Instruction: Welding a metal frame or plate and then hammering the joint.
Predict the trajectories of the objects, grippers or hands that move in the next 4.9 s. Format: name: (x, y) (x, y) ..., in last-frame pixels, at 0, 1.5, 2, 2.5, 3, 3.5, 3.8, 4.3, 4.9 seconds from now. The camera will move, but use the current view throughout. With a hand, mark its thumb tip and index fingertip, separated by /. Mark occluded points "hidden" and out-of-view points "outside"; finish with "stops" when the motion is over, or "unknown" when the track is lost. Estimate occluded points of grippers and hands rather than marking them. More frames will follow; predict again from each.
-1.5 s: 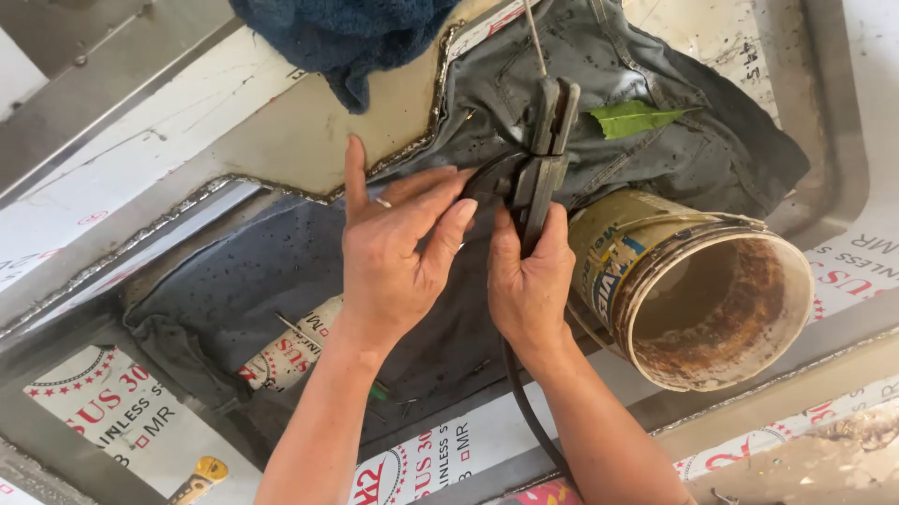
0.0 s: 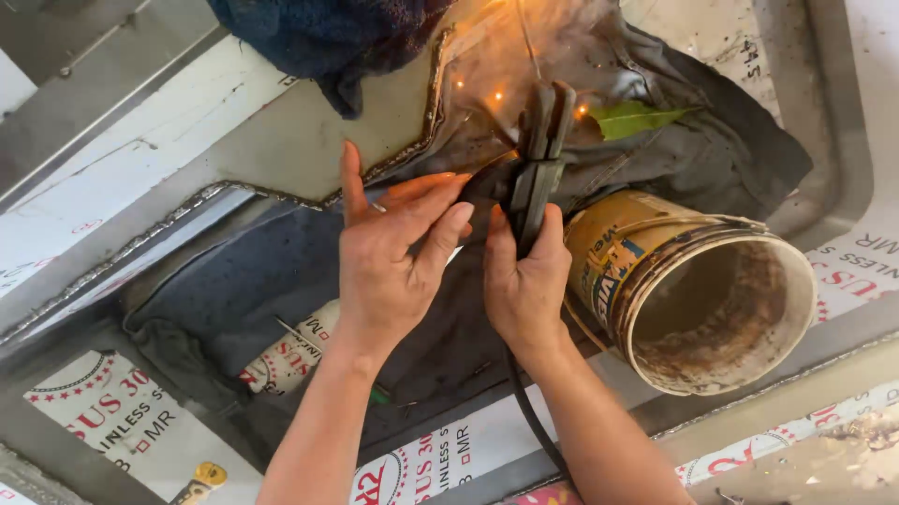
black welding electrode holder: (538, 178) (532, 176) (530, 176) (527, 176) (522, 173) stops
left hand: (466, 206)/(463, 180) (462, 211)/(464, 185) (464, 208)/(459, 184) (459, 210)/(457, 186) (447, 212)/(447, 189) (459, 208)/(456, 186) (459, 206)/(458, 183) (453, 210)/(455, 184) (453, 213)/(454, 190)

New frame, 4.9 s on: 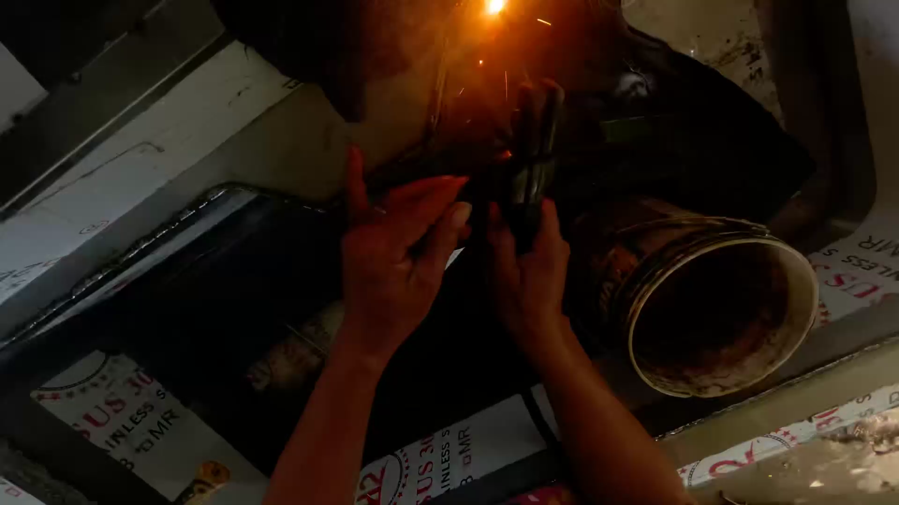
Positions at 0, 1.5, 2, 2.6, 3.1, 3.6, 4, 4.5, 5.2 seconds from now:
black welding electrode holder: (530, 174) (520, 173) (520, 169) (518, 169) (518, 168) (516, 169) (515, 167) stops
left hand: (462, 212)/(463, 189) (452, 216)/(459, 190) (456, 203)/(455, 187) (457, 202)/(455, 183) (452, 208)/(451, 193) (453, 205)/(448, 188) (450, 204)/(449, 188) (448, 206)/(447, 185) (442, 204)/(446, 191)
right hand: (496, 224)/(514, 206) (498, 212)/(504, 216) (486, 207)/(496, 213) (485, 205)/(494, 213) (488, 208)/(495, 197) (486, 210)/(496, 207) (482, 206)/(489, 209) (482, 205)/(487, 196) (490, 212)/(492, 211)

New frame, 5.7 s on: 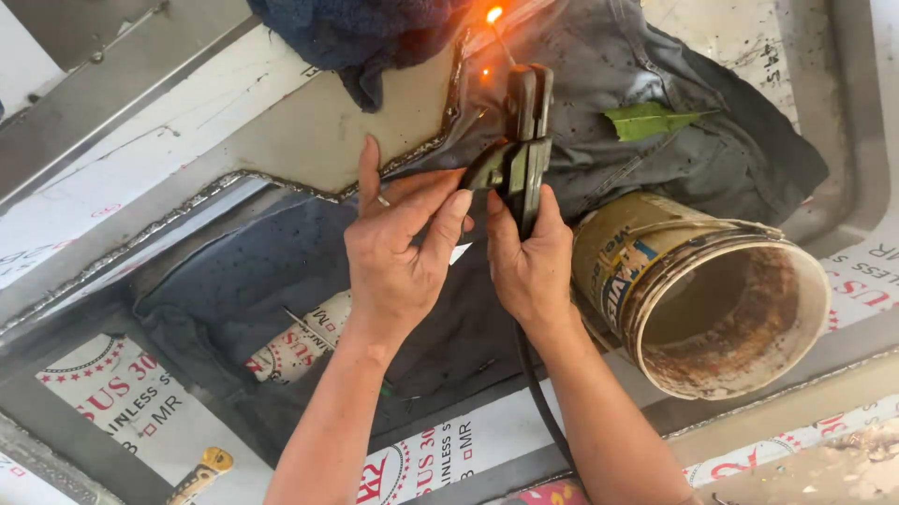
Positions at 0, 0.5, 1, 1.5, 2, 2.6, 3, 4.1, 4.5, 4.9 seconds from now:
left hand: (464, 200)/(464, 178) (462, 196)/(460, 182) (450, 209)/(452, 204) (461, 198)/(461, 175) (457, 200)/(456, 180) (459, 194)/(458, 179) (459, 197)/(460, 183) (454, 204)/(451, 186) (453, 197)/(449, 178) (452, 206)/(452, 194)
right hand: (492, 199)/(501, 204) (491, 201)/(499, 208) (504, 212)/(503, 211) (490, 200)/(496, 207) (491, 203)/(498, 191) (490, 197)/(498, 203) (492, 202)/(496, 196) (508, 233)/(513, 236) (485, 198)/(491, 206) (490, 197)/(493, 198)

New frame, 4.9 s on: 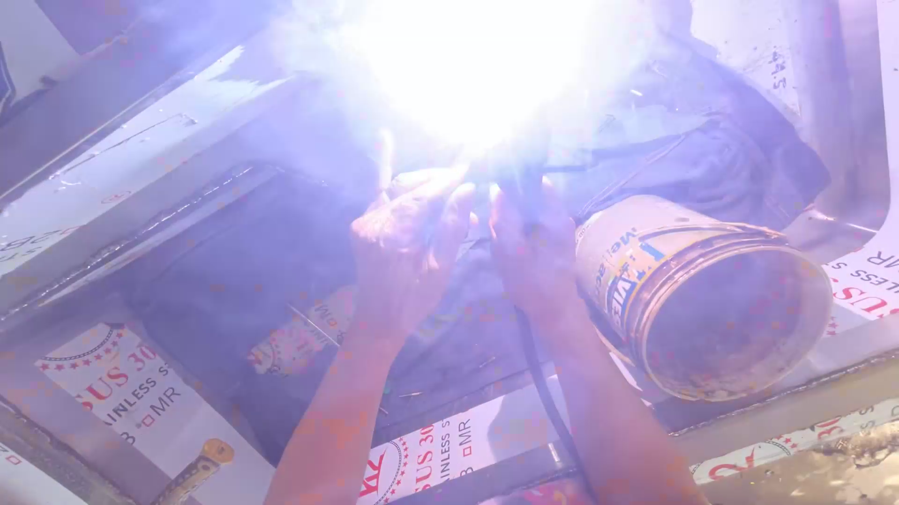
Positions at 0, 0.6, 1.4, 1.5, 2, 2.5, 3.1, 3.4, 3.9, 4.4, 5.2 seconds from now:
black welding electrode holder: (525, 157) (523, 156) (512, 181) (488, 192) (374, 199) (373, 204) (378, 199) (347, 216) (375, 202) (364, 217) (375, 198)
left hand: (467, 200)/(466, 188) (467, 193)/(466, 173) (434, 221)/(431, 211) (391, 222)/(402, 210) (375, 233)/(398, 205) (371, 236)/(390, 195) (381, 234)/(400, 204) (349, 237)/(366, 196) (334, 165)/(328, 128) (348, 180)/(342, 151) (390, 255)/(383, 220)
right hand: (499, 194)/(501, 195) (502, 200)/(502, 196) (502, 224)/(503, 219) (471, 244)/(485, 229) (394, 238)/(376, 192) (387, 239)/(369, 197) (384, 238)/(368, 194) (378, 242)/(354, 201) (392, 234)/(387, 190) (386, 243)/(376, 196) (388, 233)/(385, 188)

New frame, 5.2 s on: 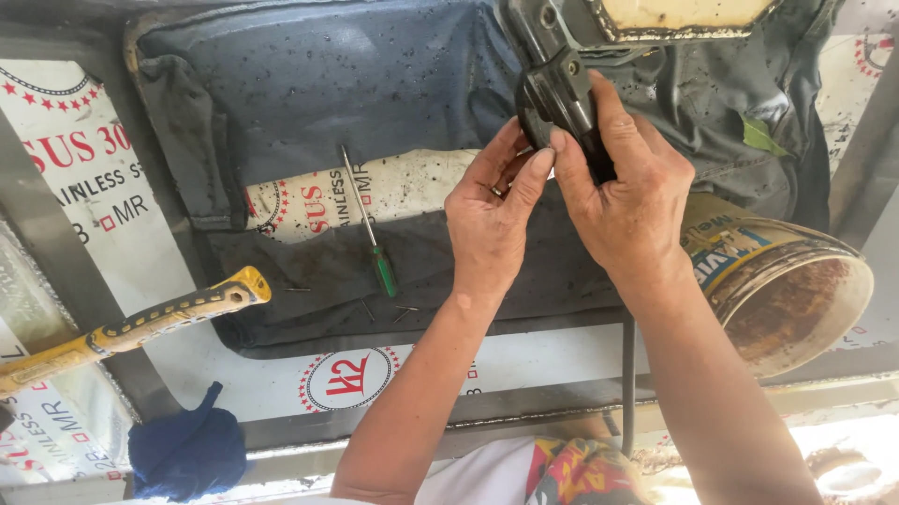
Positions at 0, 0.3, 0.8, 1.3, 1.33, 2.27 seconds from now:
black welding electrode holder: (563, 87) (563, 86) (562, 96) (600, 114) (611, 125) (823, 437)
left hand: (543, 161)/(527, 119) (544, 160)/(527, 121) (543, 164)/(515, 124) (507, 175)/(519, 158) (510, 175)/(521, 163) outside
right hand: (559, 134)/(600, 79) (558, 133)/(602, 78) (556, 138)/(592, 89) (603, 161)/(633, 108) (619, 171)/(649, 119) (819, 493)/(781, 430)

